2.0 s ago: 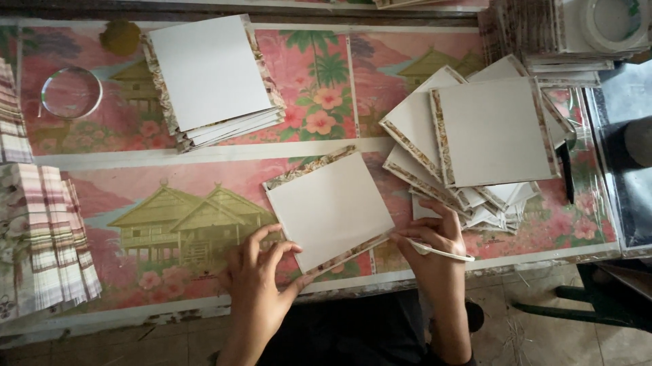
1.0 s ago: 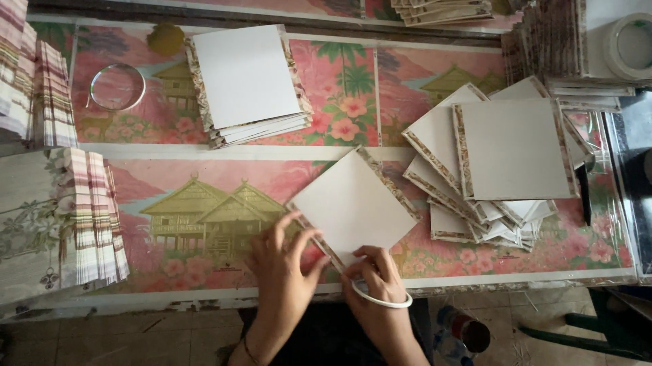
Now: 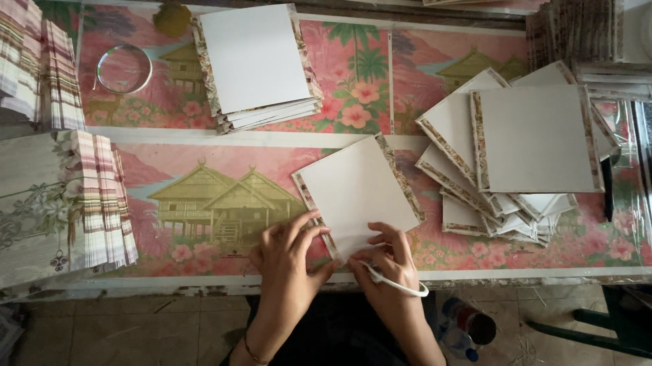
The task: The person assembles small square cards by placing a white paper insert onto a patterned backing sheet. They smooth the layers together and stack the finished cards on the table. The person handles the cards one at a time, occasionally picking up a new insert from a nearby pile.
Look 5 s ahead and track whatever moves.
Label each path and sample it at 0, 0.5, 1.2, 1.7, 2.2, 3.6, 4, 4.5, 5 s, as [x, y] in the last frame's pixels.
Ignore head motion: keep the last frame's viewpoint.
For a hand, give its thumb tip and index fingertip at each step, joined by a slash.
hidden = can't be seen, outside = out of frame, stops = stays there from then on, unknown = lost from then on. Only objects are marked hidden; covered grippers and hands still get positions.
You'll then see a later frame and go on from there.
white card with floral border: [359, 198] [356, 200] [354, 199] [353, 204] [367, 202] [364, 201] [363, 204] [331, 201] [327, 200]
thin white tape roll: [396, 283] [396, 276] [469, 235] [411, 288] [378, 299] [471, 265] [464, 251] [402, 277] [403, 283]
left hand: [335, 265]/[328, 234] [337, 269]/[327, 236] [336, 269]/[327, 239] [288, 225]/[276, 204] [328, 248]/[331, 238] [337, 269]/[332, 242] [336, 267]/[331, 245] [276, 244]/[273, 215] [350, 257]/[364, 218]
right hand: [353, 259]/[356, 258] [351, 257]/[355, 254] [424, 219]/[431, 217] [377, 268]/[377, 268] [330, 283]/[342, 244] [418, 241]/[429, 229] [426, 231]/[431, 228] [367, 257]/[369, 258] [366, 259]/[368, 257]

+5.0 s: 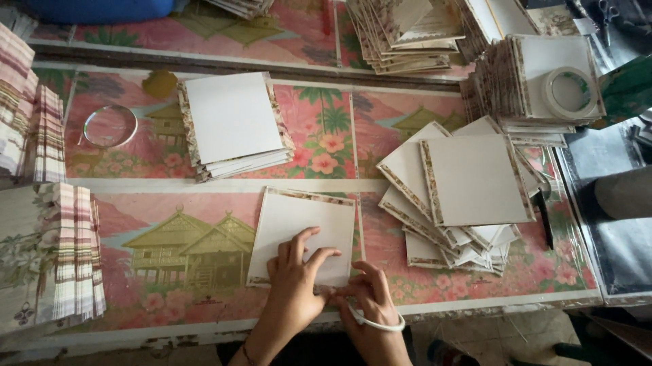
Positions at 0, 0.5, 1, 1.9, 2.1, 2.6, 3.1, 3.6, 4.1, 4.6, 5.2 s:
white card with floral border: [303, 240] [303, 242] [302, 242] [333, 294] [334, 296] [462, 194] [480, 179] stops
white card with floral border: [233, 118] [233, 118] [233, 118] [233, 118] [233, 118] [233, 118] [233, 118] [233, 118] [232, 118] [278, 199] [330, 260]
thin white tape roll: [376, 318] [394, 322] [388, 331] [410, 365] [411, 365] [522, 297] [426, 274] [400, 276] stops
left hand: [326, 295]/[338, 256] [334, 297]/[335, 259] [340, 296]/[335, 258] [357, 344]/[372, 324] [352, 341]/[367, 325] [292, 287]/[292, 264] [283, 283]/[291, 271] [278, 224]/[283, 200] [268, 175]/[249, 136] [286, 269]/[291, 217] [341, 311]/[338, 285]
right hand: [340, 296]/[342, 294] [357, 294]/[359, 291] [357, 304]/[358, 299] [370, 340]/[387, 313] [369, 343]/[387, 314] [478, 258]/[520, 246] [401, 244]/[414, 228] [373, 251]/[375, 228] [368, 250]/[376, 228] stops

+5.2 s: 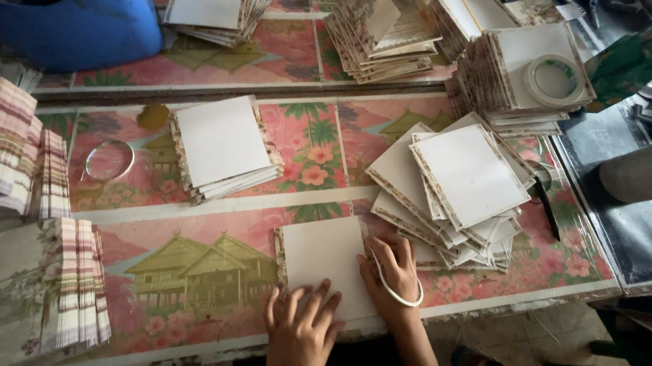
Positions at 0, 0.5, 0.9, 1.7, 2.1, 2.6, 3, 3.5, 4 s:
thin white tape roll: [397, 281] [399, 286] [400, 292] [380, 351] [372, 340] [375, 322] [369, 312] [370, 310] [372, 316]
left hand: [342, 321]/[337, 295] [334, 310]/[336, 305] [304, 296]/[303, 277] [326, 327]/[316, 331] [306, 310]/[301, 279] [297, 299]/[300, 270] [294, 296]/[288, 280] [288, 296]/[290, 287] [293, 305]/[292, 295]
right hand: [363, 257]/[368, 239] [364, 258]/[362, 246] [357, 266]/[355, 257] [334, 326]/[328, 314] [339, 318]/[341, 322] [348, 307]/[352, 302] [344, 297]/[346, 289] stops

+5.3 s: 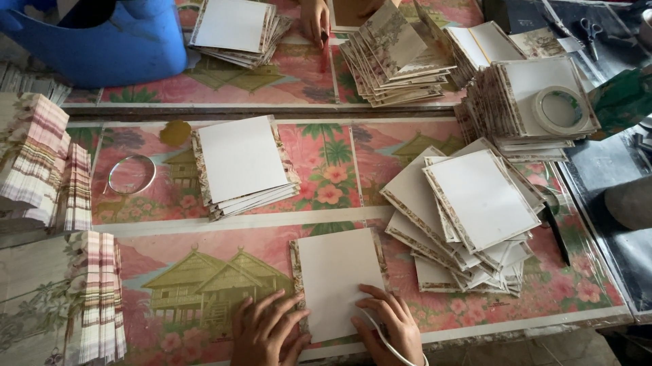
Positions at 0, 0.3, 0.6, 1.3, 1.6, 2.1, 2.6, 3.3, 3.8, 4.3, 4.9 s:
white card with floral border: [341, 285] [342, 285] [342, 285] [341, 285] [341, 283] [341, 283] [341, 282] [340, 282] [339, 282] [350, 277] [354, 273]
thin white tape roll: [395, 343] [394, 342] [394, 341] [396, 355] outside outside [373, 362] [451, 338] [442, 341] outside outside
left hand: [308, 332]/[306, 313] [307, 331]/[306, 313] [307, 331]/[306, 313] [307, 332]/[307, 316] [308, 332]/[304, 327] [300, 330]/[304, 328] [301, 329]/[303, 325] [310, 344]/[304, 330] [308, 344]/[303, 331] [323, 321]/[319, 309] [330, 340]/[328, 318]
right hand: [356, 317]/[358, 306] [357, 315]/[359, 306] [356, 314]/[358, 305] [358, 323]/[357, 317] [336, 346]/[336, 339] [324, 346]/[329, 344] [324, 343]/[329, 343] [398, 321]/[403, 318] [399, 317]/[403, 317] [351, 346]/[354, 347] [350, 347]/[348, 340]

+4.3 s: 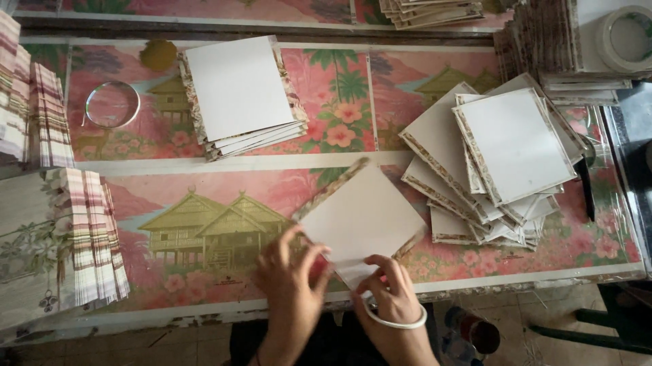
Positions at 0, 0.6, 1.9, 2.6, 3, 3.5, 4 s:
white card with floral border: [360, 224] [365, 220] [364, 223] [352, 217] [343, 231] [343, 228] [327, 217]
thin white tape roll: [395, 315] [402, 325] [478, 274] [397, 299] [374, 328] [369, 332] [350, 321]
left hand: [330, 266]/[326, 254] [336, 285]/[335, 264] [342, 288]/[332, 268] [326, 263]/[315, 242] [324, 269]/[313, 255] [323, 275]/[317, 259] [294, 271]/[288, 270]
right hand: [358, 292]/[361, 292] [358, 293]/[356, 287] [428, 248]/[431, 246] [358, 279]/[361, 280] [327, 305]/[324, 286] [322, 305]/[322, 300] [298, 308]/[297, 286]

